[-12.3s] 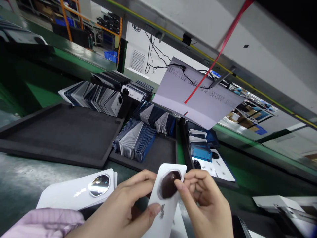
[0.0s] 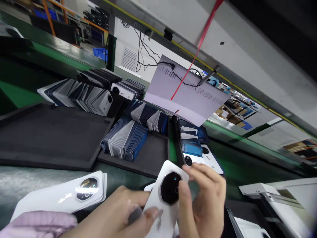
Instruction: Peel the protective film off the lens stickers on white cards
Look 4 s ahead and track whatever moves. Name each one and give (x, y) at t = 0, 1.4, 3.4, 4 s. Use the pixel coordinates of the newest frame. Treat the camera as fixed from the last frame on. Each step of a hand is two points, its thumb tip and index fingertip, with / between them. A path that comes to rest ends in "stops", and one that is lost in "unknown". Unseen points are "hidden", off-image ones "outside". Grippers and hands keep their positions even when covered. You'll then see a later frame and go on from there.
left hand: (152, 205)/(153, 219) (161, 197)/(159, 221) unknown
right hand: (182, 181)/(177, 174) (180, 176)/(180, 183) (165, 190)/(171, 168) (164, 189)/(172, 170)

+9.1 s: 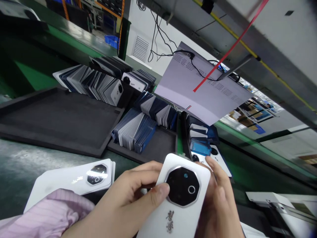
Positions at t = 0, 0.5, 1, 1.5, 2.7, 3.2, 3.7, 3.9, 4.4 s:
white card with black lens sticker: (174, 205) (181, 217) (173, 206) (173, 200) (171, 202) (191, 208) (163, 219) (162, 225) (160, 230)
small stack of white cards: hidden hidden hidden hidden (185, 225) (185, 225) (162, 217) (165, 218) (164, 225)
left hand: (183, 184)/(194, 188) (181, 199)/(202, 195) (184, 188)/(194, 178) (188, 181)/(191, 160) (173, 198)/(197, 184) (136, 195)/(147, 191) unknown

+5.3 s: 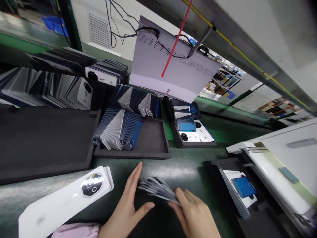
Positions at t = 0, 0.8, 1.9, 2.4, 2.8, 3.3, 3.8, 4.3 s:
small stack of white cards: (159, 190) (158, 201) (152, 185) (148, 205) (138, 217) (136, 203) (149, 166) (144, 131)
left hand: (148, 196)/(141, 168) (156, 211)/(156, 185) (159, 211)/(161, 192) (141, 231)/(145, 186) unknown
right hand: (172, 200)/(170, 200) (169, 206)/(168, 210) (165, 174)/(168, 158) (156, 185)/(148, 189) outside/(126, 189) (151, 199)/(147, 162) (147, 149)/(145, 142) (138, 129)/(138, 121)

